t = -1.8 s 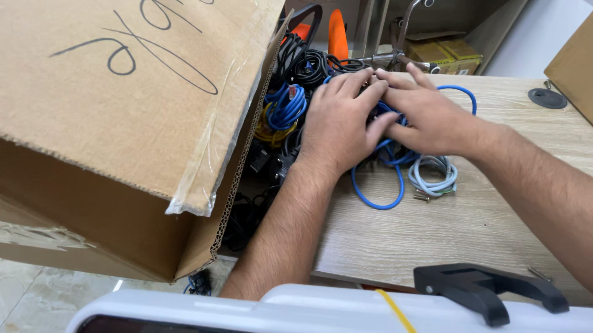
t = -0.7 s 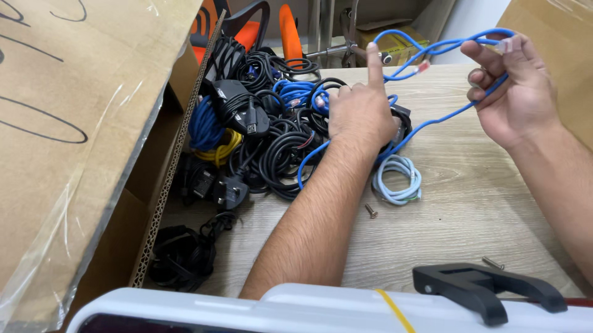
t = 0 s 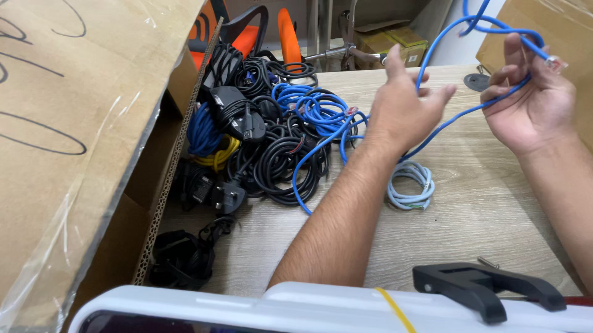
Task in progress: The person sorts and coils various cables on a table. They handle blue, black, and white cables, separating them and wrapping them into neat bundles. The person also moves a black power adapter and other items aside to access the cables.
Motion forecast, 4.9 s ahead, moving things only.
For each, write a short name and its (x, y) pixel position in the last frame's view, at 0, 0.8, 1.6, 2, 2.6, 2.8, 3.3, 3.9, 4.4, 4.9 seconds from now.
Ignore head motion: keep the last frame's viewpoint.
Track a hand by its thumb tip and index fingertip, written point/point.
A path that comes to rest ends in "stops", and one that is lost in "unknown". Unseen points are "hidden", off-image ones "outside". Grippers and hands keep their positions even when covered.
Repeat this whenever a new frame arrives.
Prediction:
long blue ethernet cable: (473, 79) (412, 109) (420, 116) (431, 112) (465, 108) (464, 115) (452, 136) (463, 116) (466, 108) (485, 95)
black power adapter with yellow label: (393, 129) (399, 129) (348, 115) (348, 122) (348, 136) stops
left hand: (459, 88)/(401, 44) (394, 147)/(377, 107) (369, 128)/(337, 106) (343, 112)/(334, 81) (424, 114)/(402, 104) (420, 98)/(407, 104) (487, 77)/(478, 91) (447, 93)/(412, 107) (465, 87)/(454, 102) (517, 112)/(491, 139)
right hand: (541, 52)/(534, 48) (429, 115)/(418, 92) (411, 142)/(413, 130) (488, 73)/(483, 101) (577, 52)/(546, 87) (548, 46)/(524, 74) (461, 91)/(478, 60) (480, 79)/(477, 62) (474, 106)/(472, 74) (460, 108)/(459, 83)

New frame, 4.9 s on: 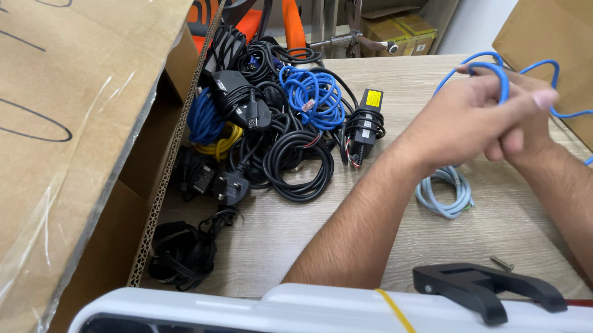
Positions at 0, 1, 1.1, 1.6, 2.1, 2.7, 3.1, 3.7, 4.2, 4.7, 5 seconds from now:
long blue ethernet cable: (500, 88) (478, 123) (479, 123) (481, 127) (487, 111) (501, 115) (472, 99) (493, 102) (508, 86) (515, 99) (504, 105)
left hand: (534, 105)/(504, 134) (447, 49)/(451, 73) (430, 50)/(451, 63) (434, 25)/(454, 37) (441, 53)/(450, 43) (477, 125)/(449, 131) (448, 125)/(434, 126) (452, 93)/(457, 116) (463, 97)/(462, 128) (445, 107)/(467, 114) (463, 78)/(443, 67)
right hand: (473, 101)/(472, 75) (489, 69)/(488, 60) (480, 76)/(476, 61) (492, 56)/(484, 57) (498, 70)/(496, 49) (521, 65)/(517, 77) (494, 93)/(481, 67) (497, 59)/(488, 63) (479, 84)/(476, 84) (451, 116)/(445, 94) (439, 146)/(428, 140)

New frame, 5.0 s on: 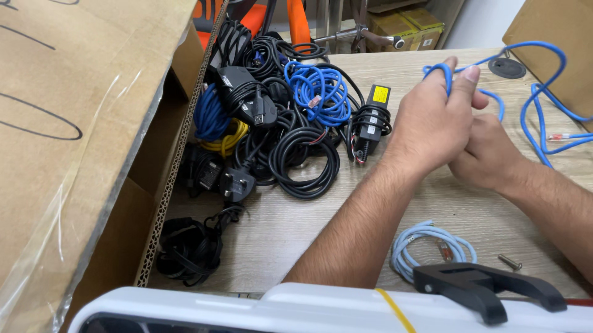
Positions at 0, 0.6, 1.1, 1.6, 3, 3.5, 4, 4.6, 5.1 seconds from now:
long blue ethernet cable: (514, 97) (499, 88) (479, 98) (414, 83) (438, 82) (471, 143) (489, 130) (475, 106) (475, 125)
left hand: (473, 69)/(452, 59) (488, 88)/(487, 140) (502, 85)/(517, 69) outside/(417, 3) (438, 34)/(419, 30) (489, 94)/(474, 145) (532, 99)/(553, 81) (483, 73)/(470, 29) (487, 105)/(465, 128)
right hand: (446, 140)/(435, 134) (489, 97)/(495, 103) (462, 129)/(462, 116) (443, 131)/(440, 113) (430, 132)/(426, 144) (479, 118)/(492, 108) (459, 141)/(457, 118) (457, 160)/(458, 160) (502, 132)/(496, 123)

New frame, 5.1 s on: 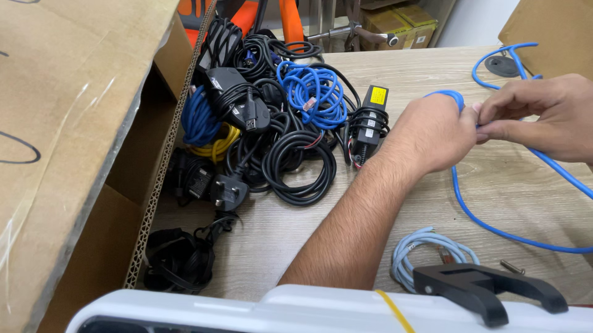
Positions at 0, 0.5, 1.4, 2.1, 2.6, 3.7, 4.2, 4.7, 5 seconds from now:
long blue ethernet cable: (468, 125) (465, 125) (437, 80) (465, 87) (419, 74) (482, 122) (428, 92) (464, 113) (443, 101)
left hand: (480, 105)/(458, 128) (460, 147)/(445, 140) (475, 80)/(468, 41) (507, 92)/(498, 135) (452, 81)/(446, 38) (526, 144)/(551, 133) (460, 98)/(447, 81) (515, 130)/(516, 131) (484, 99)/(506, 70)
right hand: (495, 131)/(489, 122) (486, 126)/(469, 107) (450, 146)/(438, 145) (505, 75)/(502, 70) (436, 154)/(444, 156) (453, 114)/(448, 102) (447, 143)/(454, 131) (470, 97)/(465, 95) (456, 118)/(433, 119)

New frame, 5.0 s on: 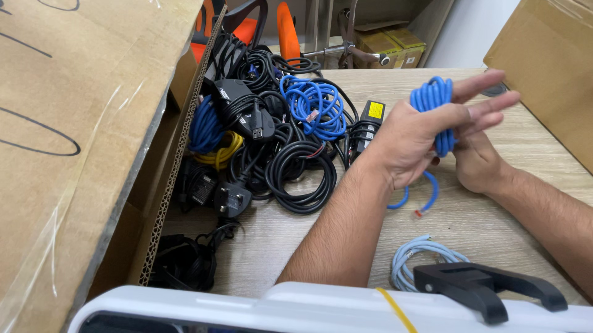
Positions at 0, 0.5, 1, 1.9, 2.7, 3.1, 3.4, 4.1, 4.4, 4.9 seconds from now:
long blue ethernet cable: (435, 116) (396, 97) (428, 119) (437, 121) (439, 129) (442, 125) (445, 123) (436, 95) stops
left hand: (473, 114)/(492, 88) (424, 86)/(410, 57) (461, 112)/(436, 142) (463, 94)/(468, 119) (458, 94)/(446, 123) (444, 86)/(441, 119) (457, 91)/(444, 118) (419, 66)/(421, 92) (411, 60)/(419, 89) (400, 58)/(414, 84)
right hand: (447, 132)/(426, 132) (442, 146)/(423, 132) (450, 160)/(445, 148) (485, 93)/(433, 111) (462, 101)/(452, 107) (481, 93)/(485, 98) (468, 106)/(461, 100) (455, 91)/(448, 97) (458, 88)/(451, 100) (461, 92)/(454, 93)

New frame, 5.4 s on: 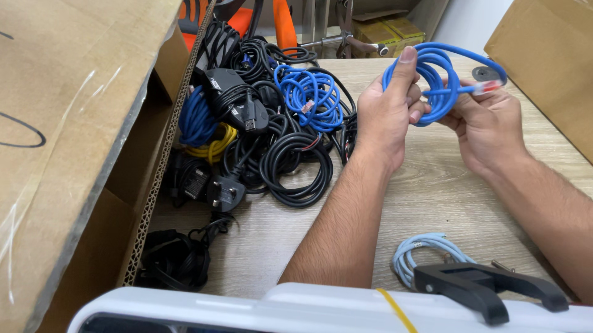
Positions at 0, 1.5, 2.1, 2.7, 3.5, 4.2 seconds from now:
long blue ethernet cable: (429, 83) (433, 92) (400, 85) (405, 90) (428, 99) (441, 109)
left hand: (406, 50)/(416, 81) (443, 67)/(431, 84) (405, 50)/(401, 80) (370, 52)/(413, 86) (405, 63)/(441, 93) (467, 101)/(457, 98)
right hand: (453, 87)/(442, 87) (447, 130)/(416, 96) (475, 104)/(466, 101) (465, 115)/(458, 83) (466, 90)/(455, 84) (472, 97)/(434, 93)

